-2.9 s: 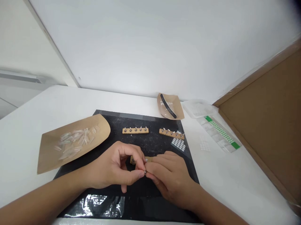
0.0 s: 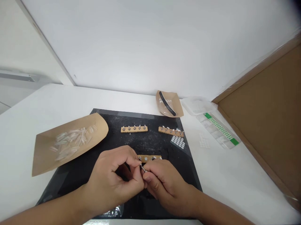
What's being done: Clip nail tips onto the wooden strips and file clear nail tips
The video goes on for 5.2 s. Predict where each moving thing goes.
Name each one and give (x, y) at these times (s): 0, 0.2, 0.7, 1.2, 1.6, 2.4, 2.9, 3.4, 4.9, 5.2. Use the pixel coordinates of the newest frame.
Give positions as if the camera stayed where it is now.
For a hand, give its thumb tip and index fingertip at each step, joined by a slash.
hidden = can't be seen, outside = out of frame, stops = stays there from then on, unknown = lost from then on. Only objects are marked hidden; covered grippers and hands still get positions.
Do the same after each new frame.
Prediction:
small metal nail tip stand: (144, 170) (145, 169) (148, 163) (146, 168) (144, 173) (149, 169) (151, 169) (149, 182) (155, 188) (155, 180)
left hand: (139, 168)/(139, 175) (139, 168)/(139, 172) (142, 166)/(144, 169) (142, 162)/(144, 171) (138, 168)/(138, 179) (141, 170)/(143, 176) (142, 166)/(148, 166) (143, 179)/(151, 181) (146, 186)/(153, 184) (145, 179)/(152, 178)
right hand: (143, 176)/(152, 189) (145, 173)/(152, 190) (152, 163)/(156, 186) (146, 174)/(152, 189) (144, 180)/(151, 195) (154, 166)/(158, 192) (149, 176)/(153, 182) (144, 188)/(155, 191) (152, 185)/(155, 188) (155, 181)/(159, 191)

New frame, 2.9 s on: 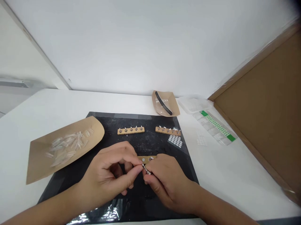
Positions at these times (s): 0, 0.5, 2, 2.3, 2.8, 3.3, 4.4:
small metal nail tip stand: (146, 169) (144, 183) (150, 189) (150, 181) (144, 176) (141, 178) (142, 173)
left hand: (137, 167)/(142, 167) (138, 180)/(145, 182) (141, 187)/(147, 185) (141, 180)/(147, 178) (141, 177)/(143, 177) (135, 182)/(136, 184) (142, 179)/(138, 177)
right hand: (144, 177)/(149, 183) (138, 190)/(151, 191) (146, 186)/(151, 188) (150, 182)/(155, 191) (149, 174)/(159, 186) (147, 176)/(156, 186) (145, 173)/(146, 182)

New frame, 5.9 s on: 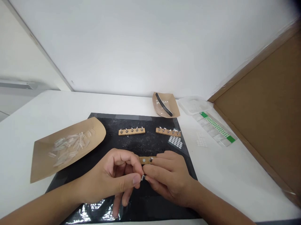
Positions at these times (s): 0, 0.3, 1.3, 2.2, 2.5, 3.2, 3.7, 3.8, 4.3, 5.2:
small metal nail tip stand: (143, 177) (143, 173) (139, 170) (139, 170) (138, 169) (143, 166) (143, 169) (143, 171) (143, 174) (143, 183)
left hand: (142, 177)/(141, 177) (143, 174)/(140, 175) (141, 177)/(134, 177) (144, 177)/(134, 177) (147, 169)/(135, 174) (135, 171)/(141, 166) (137, 171)/(146, 169) (137, 172)/(145, 170) (139, 176)/(143, 176) (131, 181)/(141, 187)
right hand: (145, 175)/(144, 175) (144, 170)/(146, 170) (144, 167)/(142, 165) (143, 167)/(140, 167) (143, 169)/(138, 167) (144, 164)/(136, 165) (143, 168)/(135, 168) (144, 169)/(136, 170) (144, 172)/(138, 178) (143, 181)/(137, 185)

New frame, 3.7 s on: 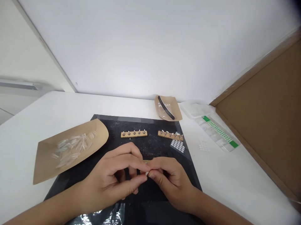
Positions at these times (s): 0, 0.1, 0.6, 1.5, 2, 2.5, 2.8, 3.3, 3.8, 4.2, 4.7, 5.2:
small metal nail tip stand: (147, 174) (147, 175) (148, 179) (147, 188) (145, 176) (150, 168) (150, 165) (170, 145) (148, 163) stops
tiny white adhesive backing paper: hidden hidden hidden hidden hidden (142, 170) (141, 168) (138, 155) (138, 155) (137, 157) stops
left hand: (141, 176)/(150, 173) (141, 176)/(150, 174) (144, 181)/(148, 181) (135, 186)/(145, 192) (133, 173)/(139, 182) (130, 174)/(138, 174) (132, 168)/(137, 170) (131, 154)/(134, 160) (132, 156)/(135, 161) (132, 157)/(135, 163) stops
right hand: (147, 173)/(139, 173) (148, 173)/(140, 175) (148, 177)/(142, 183) (147, 186)/(141, 190) (147, 177)/(140, 179) (150, 171)/(143, 166) (150, 168)/(146, 163) (168, 147)/(167, 146) (149, 164)/(147, 164) (146, 166)/(145, 165) (148, 167)/(145, 166) (148, 170)/(145, 165)

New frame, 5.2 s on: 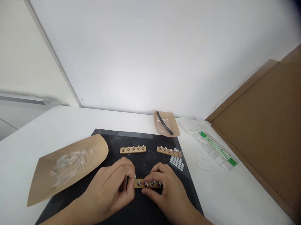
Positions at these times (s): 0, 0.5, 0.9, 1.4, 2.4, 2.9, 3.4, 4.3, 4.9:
small metal nail tip stand: (159, 184) (159, 184) (159, 184) (159, 184) (159, 184) (159, 184) (159, 184) (157, 179) (149, 196)
tiny white adhesive backing paper: (135, 177) (136, 176) (139, 182) (144, 190) hidden hidden hidden hidden hidden
left hand: (129, 177)/(132, 184) (129, 175)/(132, 182) (131, 180)/(135, 186) (138, 188)/(141, 193) (139, 190)/(144, 191) (129, 177)/(143, 162) (130, 179)/(144, 168) (137, 191)/(151, 192) (138, 196)/(150, 195)
right hand: (146, 191)/(143, 184) (148, 184)/(144, 182) (148, 188)/(148, 173) (145, 190)/(144, 189) (165, 116)/(167, 117) (166, 147)/(158, 148) (155, 194)/(157, 184) (158, 182)/(157, 181) (152, 196)/(150, 197)

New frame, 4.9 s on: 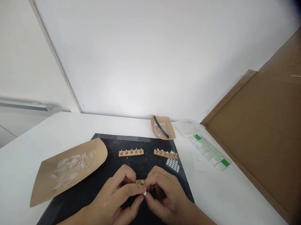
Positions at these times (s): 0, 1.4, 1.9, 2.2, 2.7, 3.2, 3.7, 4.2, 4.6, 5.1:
small metal nail tip stand: (145, 192) (147, 192) (146, 187) (144, 187) (141, 189) (140, 190) (138, 192) (138, 192) (139, 194) (142, 193)
left hand: (135, 194)/(146, 191) (139, 192)/(140, 197) (137, 189)/(145, 188) (140, 189)/(144, 192) (136, 189)/(141, 191) (135, 191)/(139, 193) (135, 193)/(137, 197) (134, 195)/(135, 200) (139, 199)/(136, 200) (140, 199)/(141, 197)
right hand: (148, 193)/(146, 193) (145, 198)/(143, 198) (150, 189)/(148, 202) (148, 189)/(148, 201) (144, 189)/(144, 194) (142, 190)/(142, 194) (142, 193)/(142, 201) (141, 192)/(145, 210) (141, 193)/(140, 210) (144, 191)/(142, 209)

